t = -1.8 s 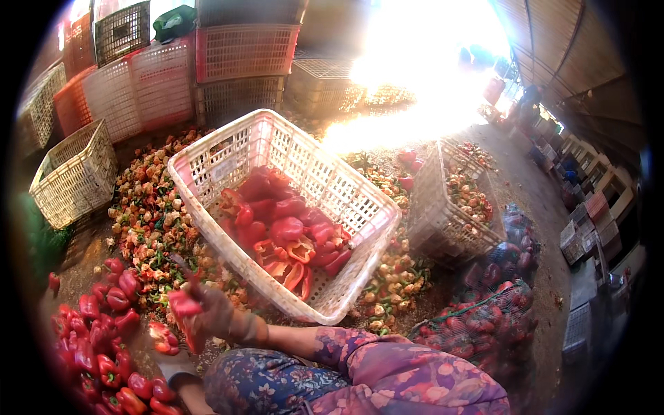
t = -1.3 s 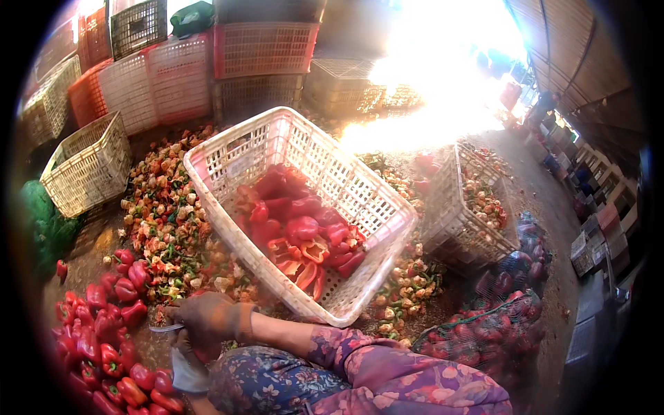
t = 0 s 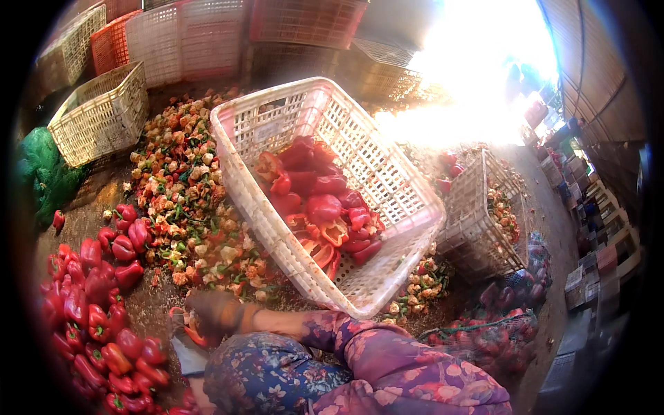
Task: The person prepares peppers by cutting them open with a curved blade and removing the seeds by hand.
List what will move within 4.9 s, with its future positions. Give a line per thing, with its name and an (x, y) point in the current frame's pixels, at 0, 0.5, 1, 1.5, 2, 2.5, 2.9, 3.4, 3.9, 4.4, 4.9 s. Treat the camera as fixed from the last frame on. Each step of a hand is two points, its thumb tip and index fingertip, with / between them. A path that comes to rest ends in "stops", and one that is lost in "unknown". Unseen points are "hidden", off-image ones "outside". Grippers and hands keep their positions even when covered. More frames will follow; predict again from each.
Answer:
curved knife: (175, 310) (198, 304) (200, 298) (202, 292) (167, 304) (169, 288) (172, 272) (192, 253) (185, 263) (180, 271) (186, 261)
split red bell pepper: (193, 330) (208, 341) hidden hidden hidden hidden hidden hidden hidden hidden hidden
small red bell pepper: (153, 351) (153, 351) (153, 351) (163, 329) (164, 318) (168, 311) (166, 305) (171, 306) (167, 312) (180, 317) (175, 313)
left hand: (191, 307)/(201, 296) (193, 331)/(194, 324) (191, 279)/(179, 260) (176, 339)/(165, 331) (175, 325)/(157, 315) (180, 324)/(161, 312) (178, 301)/(158, 299) (150, 301)/(154, 288) (145, 296)/(160, 284) (190, 314)/(179, 301) (159, 309)/(174, 300)
right hand: (202, 327)/(188, 314) (199, 294)/(196, 284) (223, 279)/(222, 279) (210, 308)/(213, 311) (186, 318)/(188, 317) (180, 315)/(173, 297) (182, 319)/(170, 297) (195, 289)/(187, 289) (195, 298)/(175, 270) (185, 309)/(190, 304) (200, 298)/(191, 274)

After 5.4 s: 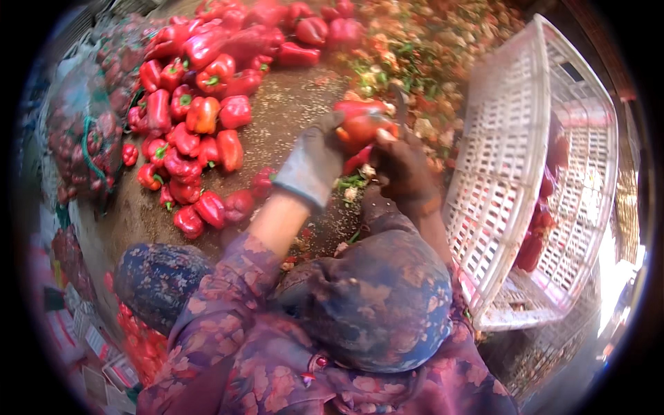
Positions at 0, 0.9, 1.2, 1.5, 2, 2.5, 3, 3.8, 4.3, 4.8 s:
curved knife: (400, 106) (370, 127) (332, 115) (331, 139) (374, 95) (375, 91) (323, 125) (338, 132) (360, 128) (382, 124)
round red bell pepper: (236, 112) (244, 113) (301, 110) (303, 86) (334, 113) (329, 138) (312, 154) (324, 179) (317, 95) hidden
left hand: (329, 112)/(358, 107) (249, 120)/(248, 101) (313, 125)/(288, 94) (310, 96)/(292, 70) (344, 122)/(326, 101) (299, 105)/(332, 105) (320, 140)/(342, 127) (326, 162)/(338, 158) (318, 80)/(325, 76) (214, 58)/(177, 58)
right hand: (379, 138)/(371, 138) (362, 146)/(356, 145) (328, 143)/(327, 144) (330, 158)/(330, 154) (335, 144)/(352, 100) (411, 135)/(379, 113) (339, 166)/(326, 119) (324, 171)/(327, 151) (370, 179)/(373, 172) (369, 150)/(368, 145)

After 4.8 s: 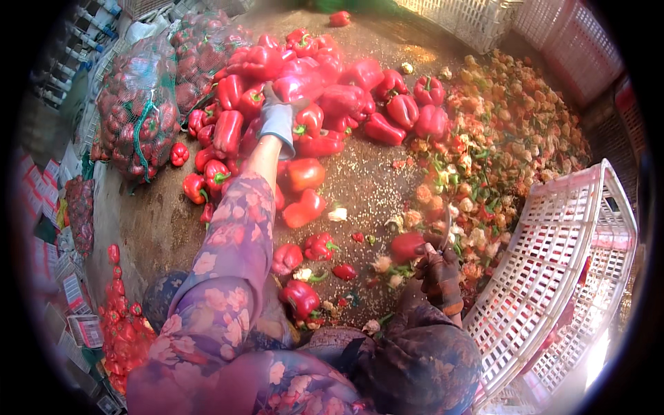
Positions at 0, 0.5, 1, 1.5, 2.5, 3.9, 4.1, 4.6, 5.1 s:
curved knife: (447, 225) (377, 143) (437, 184) (471, 193) (402, 207) hidden (481, 232) (422, 199) (434, 192)
large long red bell pepper: (298, 85) (366, 137) (410, 216) (414, 227) (394, 235) (566, 191) (599, 272) hidden hidden
large red-orange bell pepper: (307, 120) (307, 120) (307, 120) (307, 120) (307, 120) (307, 120) (328, 127) (335, 154) (362, 167)
left hand: (309, 100)/(270, 83) (357, 156)/(352, 97) (396, 221)/(422, 160) (394, 206)/(402, 190) (401, 198)/(407, 200) (505, 204)/(523, 168) (341, 140)/(360, 111) (337, 162)/(329, 129) (360, 188)/(368, 138)
right hand: (430, 246)/(429, 240) (392, 174)/(392, 165) (409, 230)/(420, 177) (433, 243)/(426, 219) (402, 227)/(415, 215) (447, 246)/(444, 247) (453, 248)/(452, 242) (408, 222)/(408, 223) (412, 230)/(410, 232)

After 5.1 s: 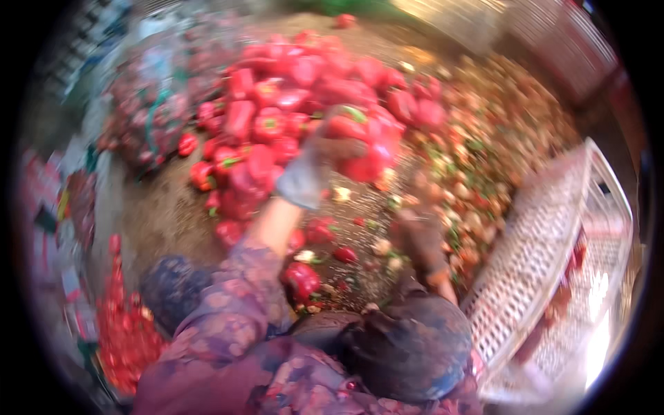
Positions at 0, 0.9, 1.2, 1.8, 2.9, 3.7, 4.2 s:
curved knife: (424, 179) (446, 165) (475, 184) (451, 180) hidden (521, 234) (449, 195)
large red-orange bell pepper: (363, 142) (397, 201) (423, 203) (431, 234) (390, 236) (577, 193) hidden
left hand: (358, 168)/(366, 125) (359, 175)/(377, 167) (376, 165)/(386, 162) (413, 212)/(439, 208) (395, 209)/(397, 210) (316, 133)/(316, 135) (318, 118)/(317, 120)
right hand: (404, 215)/(402, 218) (436, 216)/(433, 200) (446, 218)/(443, 192) (428, 211)/(447, 194) (405, 219)/(411, 210) (556, 221)/(534, 182) (439, 212)/(428, 207)

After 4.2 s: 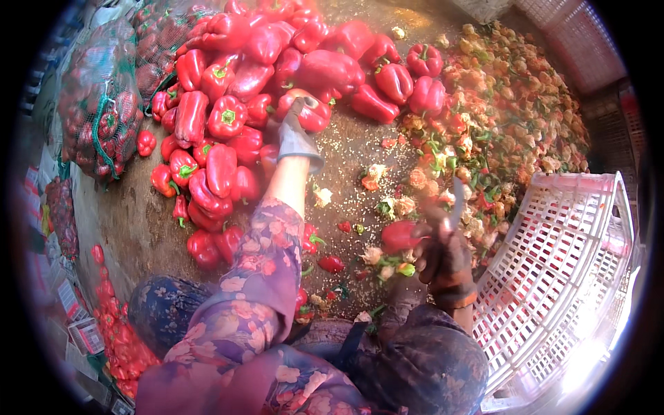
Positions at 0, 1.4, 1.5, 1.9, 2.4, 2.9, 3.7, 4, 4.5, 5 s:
curved knife: (458, 202) (418, 200) (415, 200) (419, 195) (446, 178) (453, 177) (405, 192) (386, 197) hidden hidden
blemished red bell pepper: (304, 110) (384, 228) (388, 225) (386, 227) (404, 233) (412, 221) (399, 227) (388, 242) (387, 231) (564, 282)
orange-red bell pepper: (269, 157) (269, 157) (269, 157) (269, 157) (269, 157) (269, 157) (269, 157) (269, 157) (269, 157) (282, 154)
left hand: (295, 98)/(295, 98) (366, 171)/(391, 184) (365, 171)/(389, 183) (386, 197)/(375, 171) (395, 201)/(394, 164) (404, 177)/(390, 160) (396, 180)/(400, 163) (390, 197)/(390, 176) (383, 183)/(385, 175) (271, 156)/(255, 166)
right hand: (445, 224)/(432, 215) (422, 199)/(423, 191) (431, 200)/(432, 190) (401, 229)/(401, 235) (413, 221)/(417, 185) (426, 209)/(430, 185) (430, 240)/(445, 191) (396, 226)/(410, 202) (457, 190)/(474, 173) (559, 253)/(552, 222)

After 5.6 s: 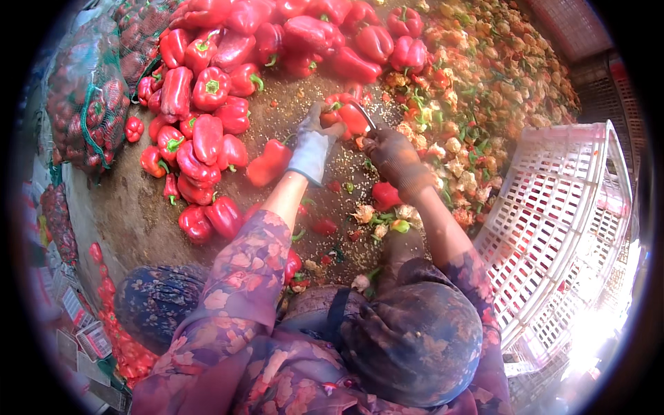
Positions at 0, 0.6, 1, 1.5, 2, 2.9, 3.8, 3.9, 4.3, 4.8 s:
curved knife: (364, 114) (398, 133) (410, 130) (439, 138) (543, 179) (373, 149) (525, 131) (534, 234) (365, 136) (423, 123)
orange-red bell pepper: (344, 115) (345, 117) (379, 172) (399, 172) (351, 123) (378, 201) (497, 190) (587, 258) hidden hidden
narrow orange-red bell pepper: (269, 163) (269, 163) (269, 163) (269, 163) (269, 163) (269, 163) (269, 163) (270, 161) (335, 143) (400, 186)
left hand: (341, 127)/(327, 108) (326, 123)/(326, 102) (379, 150)/(367, 133) (388, 143)/(381, 125) (332, 95)/(352, 93) (384, 154)/(397, 145) (317, 144)/(291, 112) (288, 165)/(262, 133) (345, 145)/(326, 112) (371, 130)/(380, 116)
right hand: (367, 144)/(370, 143) (385, 164)/(392, 156) (382, 177)/(391, 137) (401, 178)/(409, 154) (477, 196)/(486, 163) (392, 186)/(393, 139) (512, 188)/(487, 152) (566, 210)/(549, 170) (353, 170)/(350, 173) (393, 169)/(402, 142)

